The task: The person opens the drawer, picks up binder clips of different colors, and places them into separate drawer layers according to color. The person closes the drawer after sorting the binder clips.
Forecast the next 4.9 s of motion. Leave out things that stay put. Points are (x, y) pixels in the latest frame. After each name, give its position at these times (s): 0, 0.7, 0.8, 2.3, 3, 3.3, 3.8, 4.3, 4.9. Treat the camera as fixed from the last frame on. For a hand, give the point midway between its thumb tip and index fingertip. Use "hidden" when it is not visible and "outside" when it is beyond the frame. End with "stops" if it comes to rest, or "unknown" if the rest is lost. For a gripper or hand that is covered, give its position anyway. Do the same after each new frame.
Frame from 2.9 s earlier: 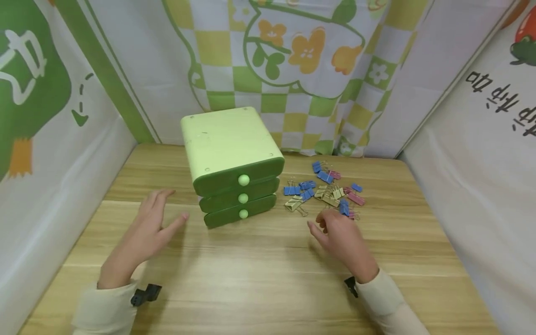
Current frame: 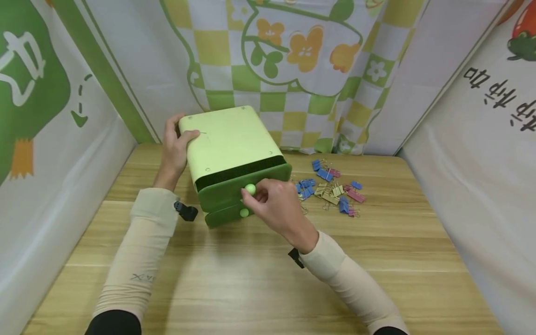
green top drawer with round knob: (245, 183) (250, 196) stops
yellow binder clip: (295, 203) (295, 203) (295, 203) (295, 203) (291, 207) (291, 207) (298, 201) (305, 187) (307, 166)
right hand: (242, 195) (250, 216) (251, 217) (298, 199) (292, 196) (292, 194) (299, 193) (309, 182) (311, 160)

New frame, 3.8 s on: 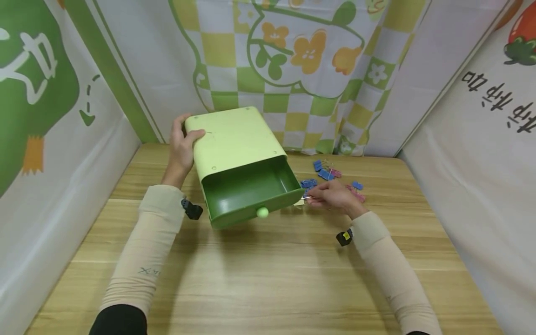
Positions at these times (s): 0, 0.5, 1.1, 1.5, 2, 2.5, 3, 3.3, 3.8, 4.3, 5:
yellow binder clip: (301, 200) (308, 187) (310, 165) (303, 160) (274, 173) (246, 186) (226, 198) (221, 203) stops
right hand: (301, 193) (311, 182) (313, 160) (309, 151) (279, 163) (247, 176) (227, 187) (221, 192) (224, 193) (260, 167) (309, 174)

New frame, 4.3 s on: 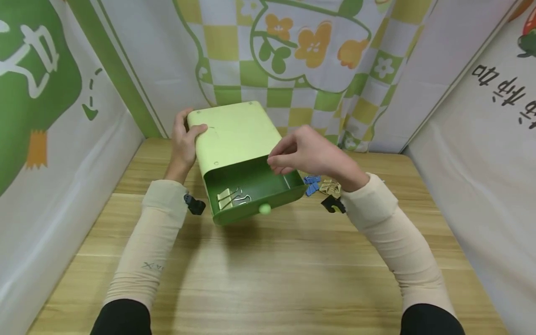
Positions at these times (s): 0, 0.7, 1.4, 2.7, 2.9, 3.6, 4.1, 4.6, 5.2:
yellow binder clip: (334, 193) (334, 193) (334, 193) (333, 201) (331, 201) (327, 180) (323, 162) (300, 163) (268, 180)
right hand: (263, 163) (312, 171) (328, 193) (328, 196) (328, 195) (327, 175) (324, 157) (303, 155) (270, 170)

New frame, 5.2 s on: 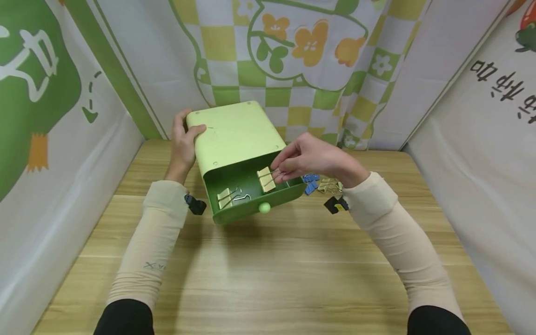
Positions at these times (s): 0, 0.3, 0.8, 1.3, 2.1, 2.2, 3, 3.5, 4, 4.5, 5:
yellow binder clip: (267, 179) (252, 186) (240, 193) stops
yellow binder clip: (323, 185) (323, 185) (323, 185) (323, 185) (323, 185) (323, 185) (323, 185) (323, 185) (321, 183) (321, 180) (327, 168)
right hand: (268, 169) (253, 176) (241, 184) (247, 179) (306, 158) (313, 159) (328, 182) (323, 184) (318, 181) (320, 177) (328, 165)

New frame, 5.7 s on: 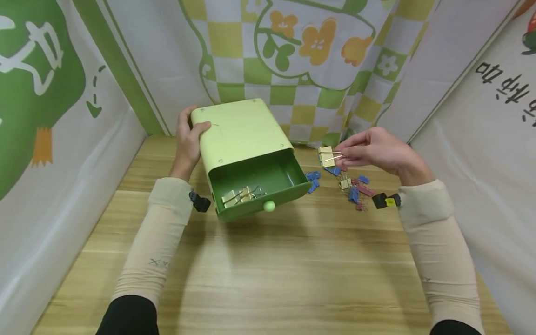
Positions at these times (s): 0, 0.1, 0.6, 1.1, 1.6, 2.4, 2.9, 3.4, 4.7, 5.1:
yellow binder clip: (327, 156) (324, 156) (298, 163) (272, 177) (260, 187) stops
yellow binder clip: (346, 183) (346, 183) (346, 183) (346, 183) (346, 183) (346, 183) (346, 183) (346, 183) (342, 185) (332, 185)
right hand: (330, 153) (326, 153) (300, 157) (272, 171) (260, 181) (269, 169) (309, 150) (330, 165) (331, 177) (326, 179)

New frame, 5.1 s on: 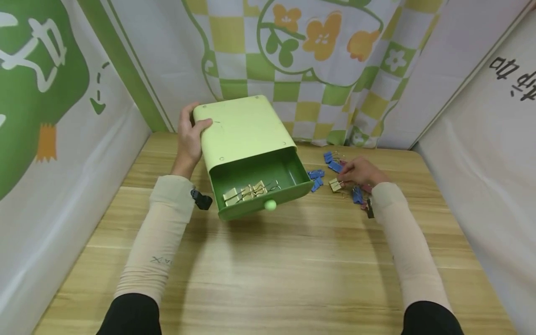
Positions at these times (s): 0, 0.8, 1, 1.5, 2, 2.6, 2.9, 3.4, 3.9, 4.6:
yellow binder clip: (336, 184) (325, 169) (323, 165) (311, 162) (287, 171) (269, 187) stops
right hand: (330, 178) (324, 165) (322, 160) (311, 154) (286, 164) (268, 179) (269, 181) (280, 167) (284, 189) (265, 218)

